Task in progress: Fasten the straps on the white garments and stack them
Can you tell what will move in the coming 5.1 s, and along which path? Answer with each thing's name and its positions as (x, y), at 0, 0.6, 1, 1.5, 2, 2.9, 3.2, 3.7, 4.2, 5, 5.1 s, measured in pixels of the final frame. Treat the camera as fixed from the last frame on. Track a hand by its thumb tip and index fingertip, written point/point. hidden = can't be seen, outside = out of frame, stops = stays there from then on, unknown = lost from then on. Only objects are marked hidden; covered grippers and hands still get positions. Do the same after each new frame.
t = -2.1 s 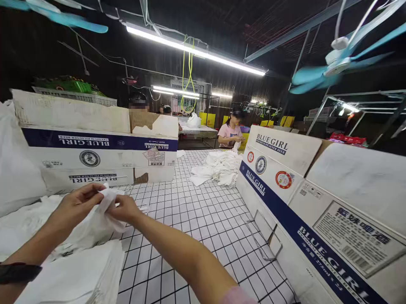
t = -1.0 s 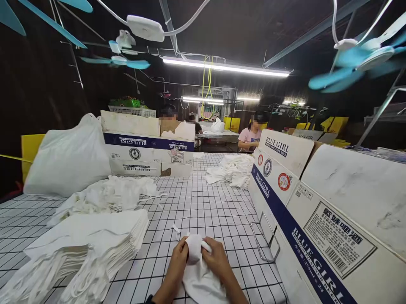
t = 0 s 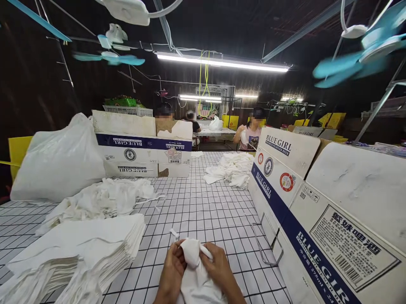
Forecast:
white strapped bra top: (197, 274) (197, 276) (200, 279) (208, 276) (198, 259) (205, 260) (205, 259) (203, 258) (200, 257) (205, 246) (207, 245)
left hand: (179, 240)/(185, 240) (191, 250)/(189, 249) (187, 243)/(183, 237) (190, 242)/(184, 230) (183, 219)/(184, 209) (180, 256)/(181, 244) (187, 273)/(180, 271) (185, 245)/(181, 252) (186, 240)/(183, 246) (196, 230)/(198, 225) (198, 229)/(200, 227)
right hand: (201, 251)/(201, 258) (201, 252)/(203, 260) (202, 250)/(203, 256) (207, 242)/(210, 244) (210, 230)/(210, 227) (223, 245)/(223, 240) (223, 248)/(227, 237) (224, 252)/(227, 240) (204, 283)/(204, 268) (214, 223)/(215, 225) (216, 215)/(217, 219)

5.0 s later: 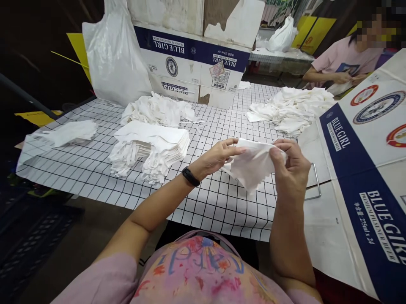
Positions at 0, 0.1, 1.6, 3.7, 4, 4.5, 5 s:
white strapped bra top: (252, 163) (256, 163) (248, 164) (269, 184) (229, 165) (230, 159) (229, 161)
left hand: (248, 148)/(247, 146) (252, 148)/(251, 147) (272, 137)/(254, 145) (188, 131)/(184, 113) (201, 149)/(202, 144) (207, 147)/(210, 140) (236, 167)/(239, 156)
right hand: (271, 147)/(269, 150) (279, 140)/(275, 145) (246, 158)/(250, 156) unknown

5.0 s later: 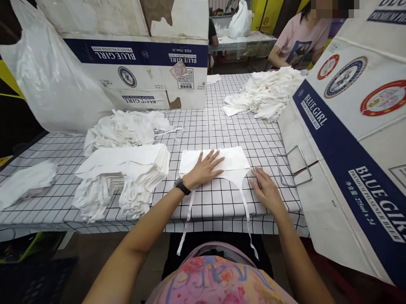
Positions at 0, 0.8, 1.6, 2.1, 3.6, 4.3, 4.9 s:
left hand: (224, 171)/(226, 158) (251, 188)/(251, 169) (252, 189)/(256, 175) (257, 238)/(266, 234) (240, 197)/(236, 204) (227, 169)/(228, 170) (227, 165)/(227, 168)
right hand: (250, 177)/(248, 168) (258, 218)/(252, 218) (273, 257)/(268, 242) (264, 231)/(255, 218) (237, 202)/(235, 203) (233, 173)/(237, 178) (229, 167)/(230, 171)

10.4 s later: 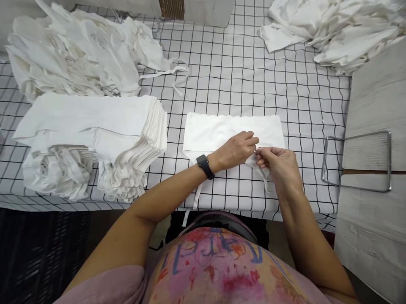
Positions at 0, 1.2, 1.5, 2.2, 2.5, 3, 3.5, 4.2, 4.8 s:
right hand: (256, 150)/(256, 154) (257, 149)/(258, 154) (255, 150)/(259, 154) (266, 145)/(270, 148) (260, 150)/(262, 153) (253, 149)/(253, 157) (253, 149)/(256, 157) stops

